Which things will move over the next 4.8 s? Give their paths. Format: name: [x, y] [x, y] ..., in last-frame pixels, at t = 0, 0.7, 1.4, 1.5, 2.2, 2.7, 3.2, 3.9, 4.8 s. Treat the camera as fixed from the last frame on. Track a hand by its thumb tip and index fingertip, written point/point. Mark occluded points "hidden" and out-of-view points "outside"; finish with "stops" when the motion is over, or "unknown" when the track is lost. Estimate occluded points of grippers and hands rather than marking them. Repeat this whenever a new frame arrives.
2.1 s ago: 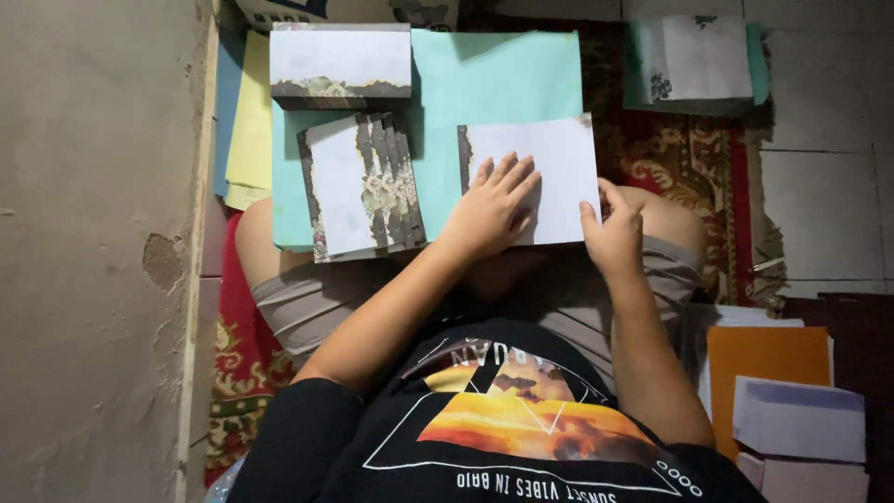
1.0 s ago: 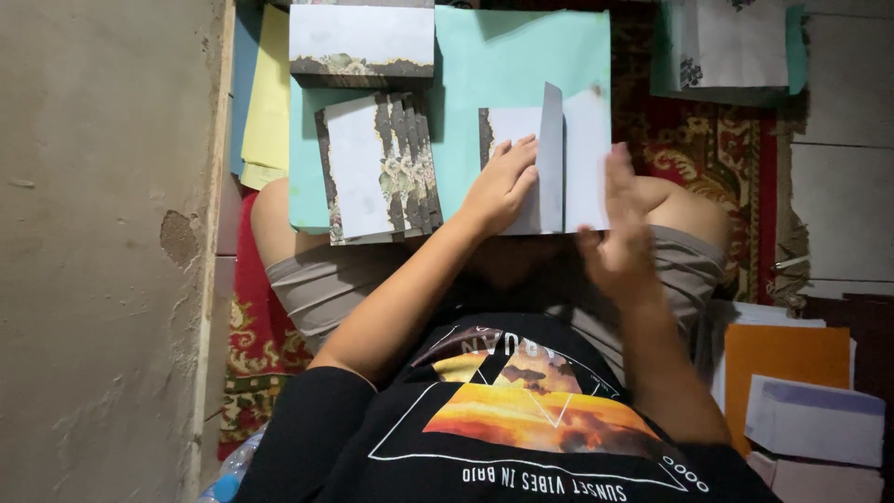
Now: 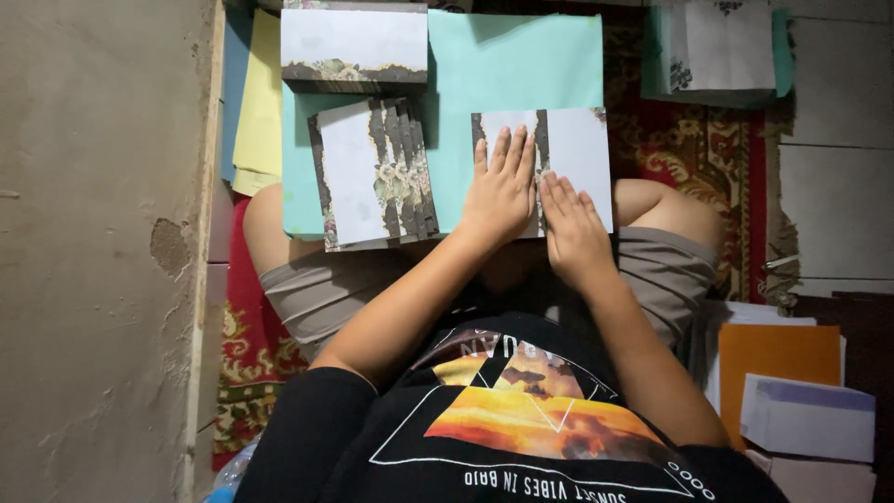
left hand: [532, 181]/[532, 139] [542, 158]/[544, 113] [533, 167]/[532, 124] [534, 164]/[532, 121] [530, 158]/[525, 118] [529, 164]/[525, 120] [536, 192]/[540, 150] [547, 160]/[548, 119] [548, 218]/[562, 172]
right hand: [553, 224]/[540, 181] [558, 226]/[553, 181] [550, 222]/[541, 176] [553, 210]/[542, 165] [555, 226]/[541, 181] [550, 201]/[544, 155] [550, 199]/[550, 157] [559, 228]/[557, 185] [575, 226]/[576, 196]

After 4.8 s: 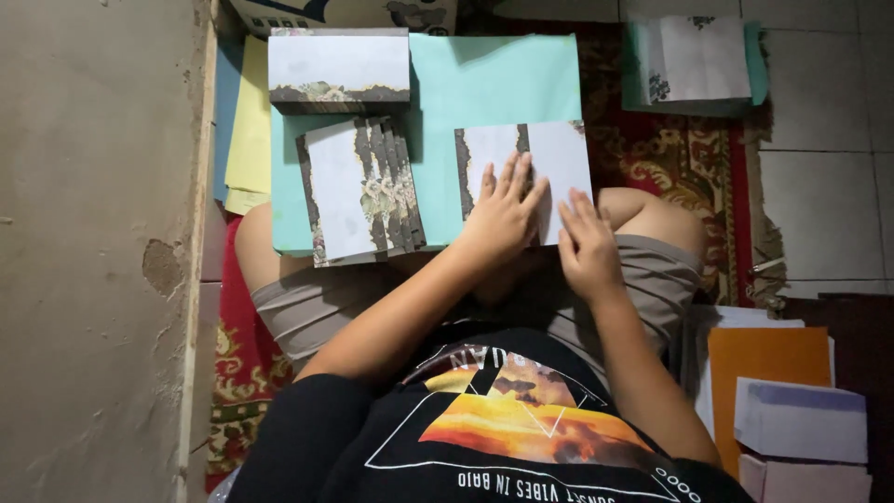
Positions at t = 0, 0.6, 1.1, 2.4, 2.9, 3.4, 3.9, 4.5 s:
white card with dark floral border: [496, 184] [492, 182] [361, 178] [349, 180] stops
white card with dark floral border: [559, 182] [555, 188] [530, 185] [496, 176] stops
left hand: [533, 224]/[544, 179] [492, 241]/[535, 208] [388, 238]/[401, 203] [516, 198]/[512, 155] [518, 199]/[512, 154] [517, 200]/[511, 156] [516, 201]/[506, 154] [523, 216]/[513, 161]
right hand: [560, 231]/[559, 201] [579, 217]/[594, 204] [583, 234]/[609, 210] [540, 211]/[524, 171] [544, 225]/[524, 181] [537, 173]/[523, 130] [536, 176]/[519, 132] [545, 232]/[528, 195]

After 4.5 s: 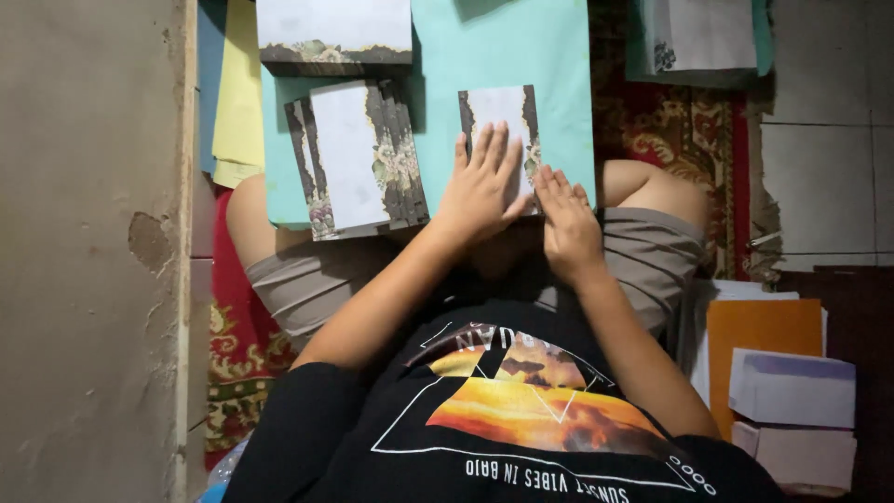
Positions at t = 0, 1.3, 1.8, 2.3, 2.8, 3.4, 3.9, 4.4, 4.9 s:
small pile of folded floral cards: [356, 159] [375, 189] [321, 201] [492, 154] [490, 150] [487, 157] [488, 170] [489, 160] [490, 173]
left hand: [528, 196]/[517, 139] [321, 171]/[309, 163] [309, 210]/[260, 192] [422, 181]/[375, 116] [448, 171]/[435, 123] [436, 184]/[432, 125] [437, 200]/[420, 128] [429, 180]/[439, 132] [451, 188]/[437, 154]
right hand: [549, 213]/[533, 174] [426, 198]/[432, 148] [430, 221]/[422, 174] [530, 171]/[542, 142] [537, 179]/[600, 114] [535, 187]/[541, 126] [544, 203]/[548, 161] [535, 181]/[547, 130] [538, 203]/[542, 164]

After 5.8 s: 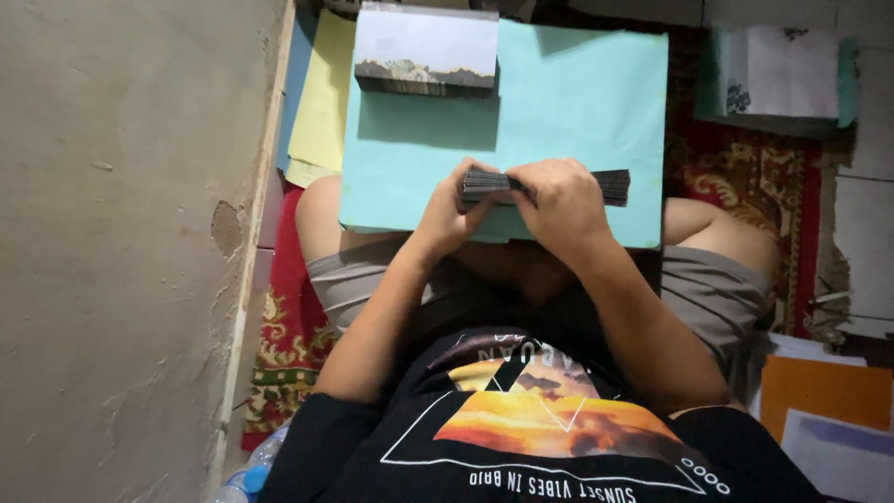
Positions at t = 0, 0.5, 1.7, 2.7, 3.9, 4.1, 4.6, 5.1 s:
small pile of folded floral cards: [542, 187] [539, 184] [520, 111] [454, 60] hidden hidden hidden hidden
thick stack of folded floral cards: [426, 50] [426, 50] [426, 50] [447, 72] [551, 149] [547, 156] [551, 148] [547, 148]
left hand: [502, 198]/[495, 181] [497, 189]/[490, 171] [484, 191]/[458, 168] [388, 36]/[398, 65] [496, 180]/[476, 128] [502, 191]/[480, 126] [517, 189]/[487, 127] [515, 191]/[485, 120]
right hand: [514, 195]/[511, 175] [555, 187]/[552, 171] [547, 122]/[555, 122] [518, 53]/[510, 61] [571, 181]/[600, 159] [578, 185]/[594, 163] [611, 192]/[667, 98] [540, 205]/[536, 112]

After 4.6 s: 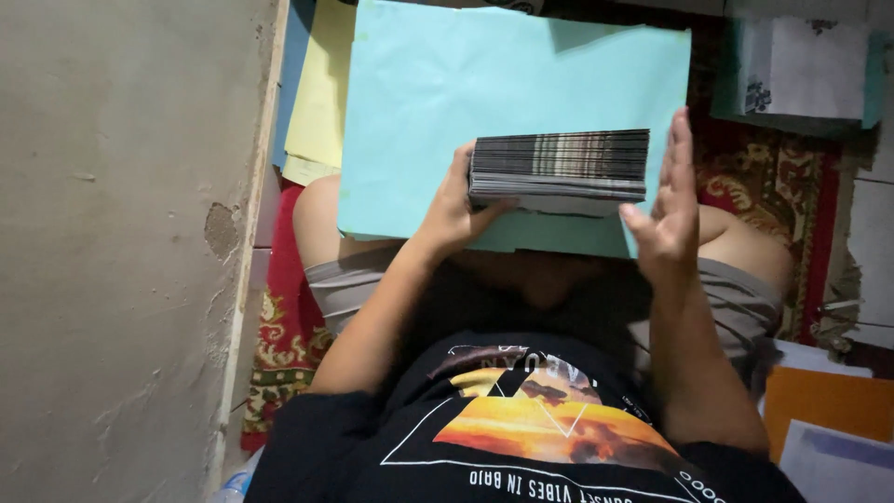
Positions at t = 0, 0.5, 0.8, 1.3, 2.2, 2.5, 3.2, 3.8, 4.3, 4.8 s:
thick stack of folded floral cards: [559, 169] [555, 170] [558, 177] [561, 178] [560, 180] [564, 171] [547, 173] [542, 169] [542, 161] [550, 163]
left hand: [522, 204]/[492, 140] [519, 206]/[491, 132] [513, 202]/[504, 155] [527, 206]/[502, 134] [521, 185]/[484, 145] [544, 169]/[540, 116] [536, 171]/[536, 123] [502, 165]/[513, 104] [497, 164]/[464, 146] [502, 164]/[471, 154]
right hand: [618, 211]/[680, 118] [545, 220]/[544, 128] [615, 213]/[638, 151] [564, 205]/[595, 151] [580, 200]/[602, 180] [589, 185]/[591, 175] [557, 169]/[585, 124] [544, 175]/[573, 129] [615, 170]/[656, 143] [612, 159]/[611, 156]

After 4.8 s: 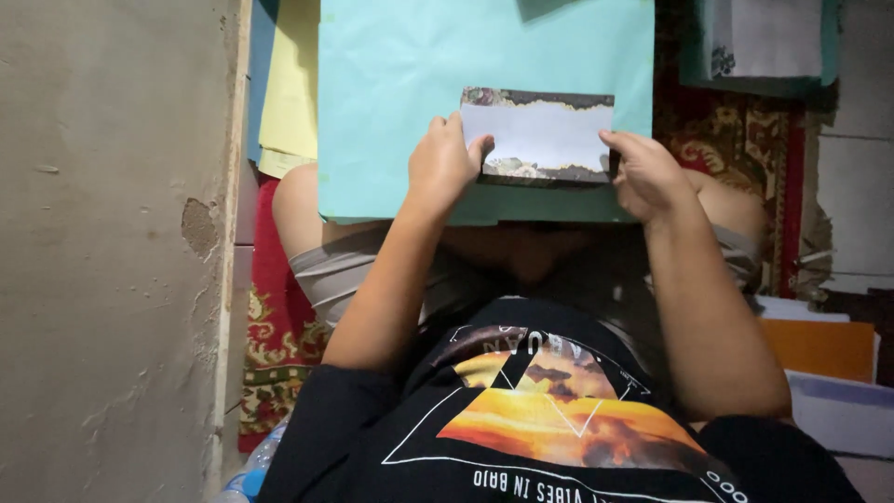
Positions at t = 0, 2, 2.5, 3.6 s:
thick stack of folded floral cards: [538, 137] [863, 272] [833, 291] outside
left hand: [489, 143]/[457, 134] [789, 252]/[762, 251] [768, 285]/[737, 267] [645, 259]/[648, 255]
right hand: [603, 129]/[602, 127] [876, 289]/outside [835, 319]/[850, 307] [702, 201]/[717, 172]

